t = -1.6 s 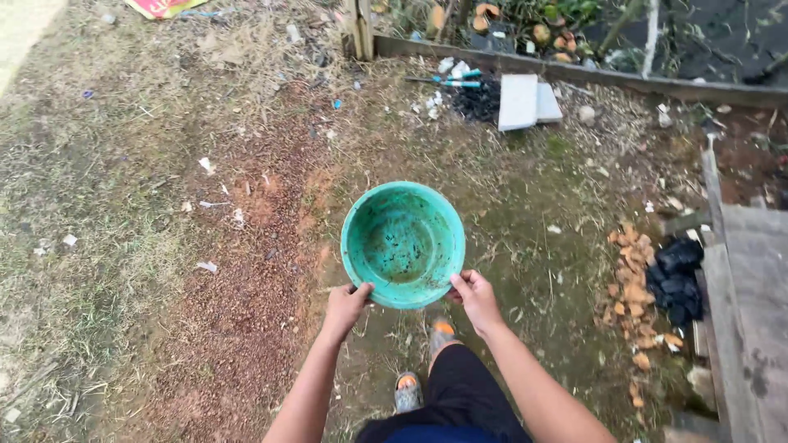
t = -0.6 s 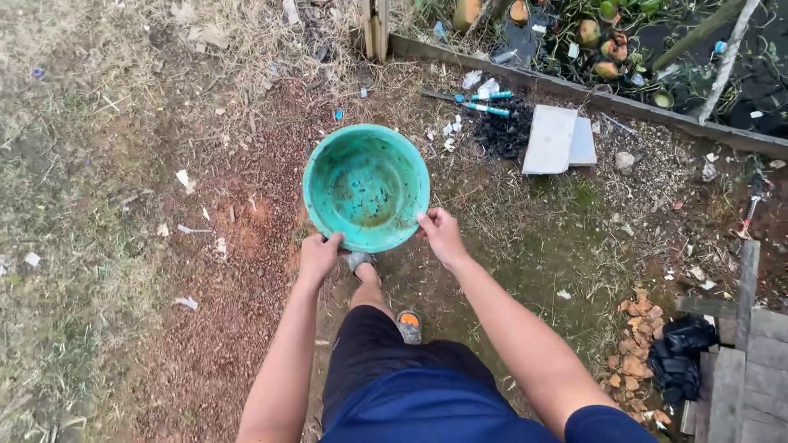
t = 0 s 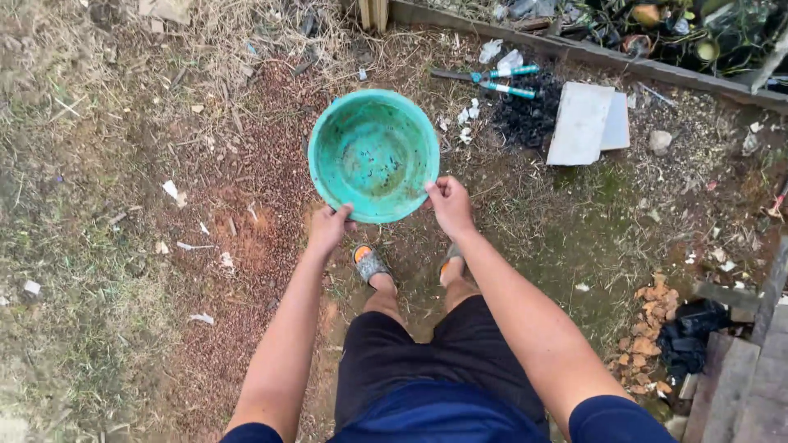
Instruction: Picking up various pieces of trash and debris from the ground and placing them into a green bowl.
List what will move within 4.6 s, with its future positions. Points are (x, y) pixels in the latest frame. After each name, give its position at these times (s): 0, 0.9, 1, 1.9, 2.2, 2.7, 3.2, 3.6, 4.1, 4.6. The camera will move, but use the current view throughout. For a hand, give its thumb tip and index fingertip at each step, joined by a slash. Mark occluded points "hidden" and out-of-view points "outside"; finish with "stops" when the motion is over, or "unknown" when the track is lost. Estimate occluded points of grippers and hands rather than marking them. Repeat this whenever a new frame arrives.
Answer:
green plastic bowl: (373, 156) (377, 131) (379, 129) (396, 118) (393, 117) (392, 115) (394, 135) stops
crumpled cream paper wad: (465, 135) (465, 135) (465, 135) (457, 138) (454, 139) (386, 143) stops
left hand: (348, 206)/(352, 214) (365, 162)/(359, 173) (367, 155)/(358, 165) (383, 139)/(378, 130) (379, 138)/(373, 133) (378, 139)/(370, 131) (375, 136)/(356, 115) (369, 126)/(343, 129) (358, 113)/(346, 121) (362, 110)/(357, 116)
right hand: (427, 184)/(428, 186) (411, 142)/(415, 141) (411, 141)/(415, 140) (447, 136)/(450, 131) (459, 145)/(461, 137) (418, 120)/(427, 108) (421, 131)/(420, 126) (425, 126)/(427, 129) (436, 136)/(442, 124) (412, 117)/(417, 114)

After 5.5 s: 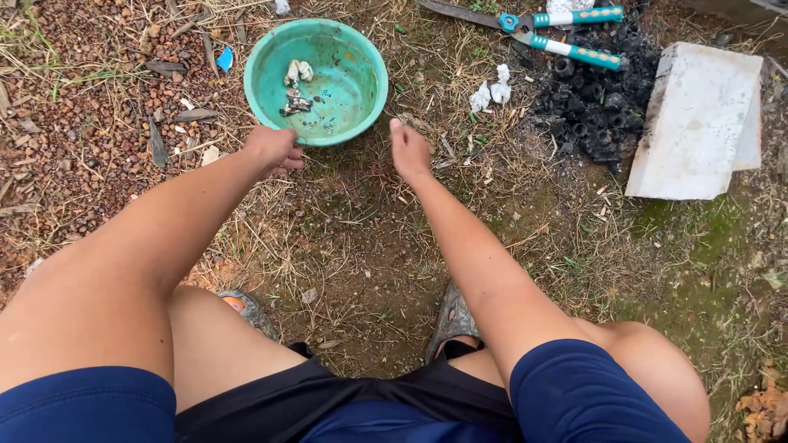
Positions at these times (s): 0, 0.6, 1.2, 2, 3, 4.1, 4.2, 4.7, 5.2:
green plastic bowl: (315, 82) (342, 82) (359, 92) (364, 93) (385, 110) (387, 98) (385, 99) (383, 93) (388, 92)
left hand: (296, 135)/(294, 144) (304, 118)/(311, 124) (325, 130)/(326, 129) (330, 133)/(329, 131) (344, 149)/(336, 144) (347, 133)/(346, 133) (345, 133)/(344, 133) (341, 124)/(340, 124) (346, 120)/(346, 122)
right hand: (394, 125)/(394, 139) (435, 113)/(437, 111) (485, 147)/(488, 145) (445, 95)/(445, 99) (493, 143)/(495, 127) (507, 121)/(520, 115) (504, 119)/(517, 114) (492, 119)/(508, 105) (471, 114)/(474, 96)

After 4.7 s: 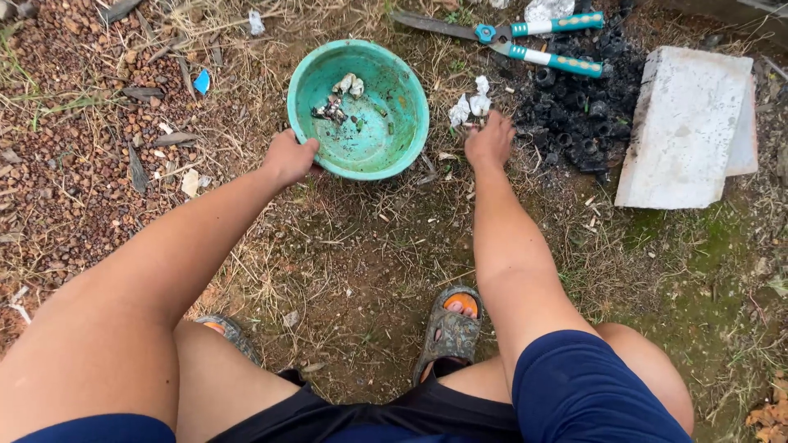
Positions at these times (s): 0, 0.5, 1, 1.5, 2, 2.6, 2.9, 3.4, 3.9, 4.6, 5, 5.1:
crumpled white tissue: (469, 108) (456, 112) (327, 116) stops
small white tissue wad: (481, 84) (481, 84) (481, 84) (481, 84) (481, 84) (481, 84) (481, 84) (481, 84) (481, 84) (483, 79) (422, 70) (374, 145)
right hand: (475, 130)/(491, 115) (453, 126)/(455, 107) (402, 78)/(412, 70) (471, 135)/(476, 119) (468, 131)/(475, 125) (454, 129)/(460, 125) (426, 98)/(430, 95) (490, 127)/(504, 119) (489, 132)/(495, 123) (466, 98)/(477, 81) (429, 58)/(428, 62) (412, 63)/(411, 73)

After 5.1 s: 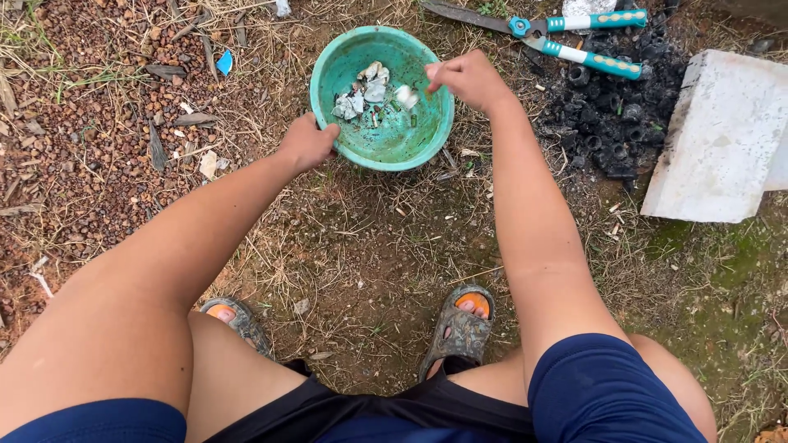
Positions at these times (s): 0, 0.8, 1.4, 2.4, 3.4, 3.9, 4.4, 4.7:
green plastic bowl: (382, 98) (359, 112) (354, 122) (357, 130) (353, 135) (305, 101) (330, 6) outside
small clear plastic tube: (449, 158) (449, 158) (449, 158) hidden (453, 154) (440, 28) stops
left hand: (334, 128)/(331, 132) (318, 142)/(310, 141) (311, 151)/(303, 147) (316, 156)/(312, 142) (312, 159)/(305, 155) (276, 134)/(275, 137) (279, 44)/(275, 40) (328, 3)/(325, 17)
right hand: (437, 63)/(435, 74) (471, 102)/(457, 79) (448, 90)/(449, 78) (456, 170)/(462, 164) (451, 167)/(461, 164) (333, 105)/(339, 99) outside outside

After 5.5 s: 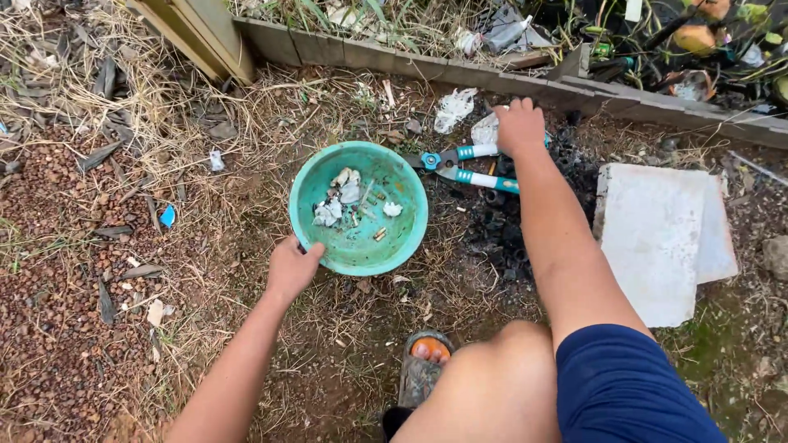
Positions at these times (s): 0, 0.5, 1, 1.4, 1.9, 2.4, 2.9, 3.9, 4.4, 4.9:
crumpled aluminum foil: (488, 128) (423, 154) (318, 197) (297, 193) (287, 195) (289, 200) (339, 204) stops
crumpled white plastic scrap: (454, 110) (454, 110) (454, 110) (454, 110) (454, 110) (454, 110) (454, 110) (449, 108) (446, 112) (435, 117)
left hand: (317, 247)/(315, 247) (314, 256)/(312, 259) (301, 219)/(303, 218) (266, 224)/(259, 207) (271, 222)/(270, 222) (277, 227)/(281, 223) (318, 235)/(308, 229) (319, 251)/(290, 241) (319, 252)/(309, 247) (318, 250)/(312, 247)
right hand: (502, 134)/(493, 110) (479, 93)/(483, 89) (338, 203)/(334, 203) (315, 211)/(320, 200) (303, 210)/(316, 202) (299, 211)/(310, 203) (355, 205)/(363, 185) (447, 142)/(458, 114) (446, 137)/(462, 115) (438, 133)/(450, 116)

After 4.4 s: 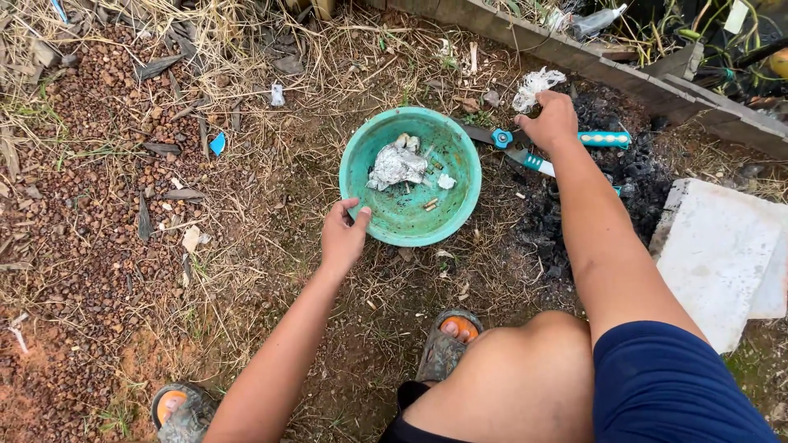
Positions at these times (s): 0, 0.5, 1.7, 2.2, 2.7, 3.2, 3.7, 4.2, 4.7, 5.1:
green plastic bowl: (410, 177) (410, 177) (323, 160) (23, 146) outside outside (53, 186) (82, 203) (103, 228) (30, 259)
crumpled white plastic scrap: (537, 89) (532, 90) outside stops
blue plastic shard: (217, 144) (217, 144) (217, 144) (217, 144) (217, 144) (217, 144) (217, 144) (215, 159) (188, 143) (66, 229)
left hand: (368, 209)/(357, 203) (366, 208)/(359, 203) (270, 192)/(264, 190) outside outside (14, 265)/(24, 257) (96, 241)/(100, 238) (114, 256)/(111, 251) (131, 276)/(131, 274) (83, 300)/(80, 297)
right hand: (516, 118)/(538, 98) (511, 112)/(527, 96) (392, 139)/(394, 136) (142, 112)/(155, 109) (55, 140)/(83, 133) (269, 104)/(271, 81) (257, 109)/(259, 106) (198, 148)/(200, 137) (191, 151)/(196, 143) (69, 208)/(37, 181)

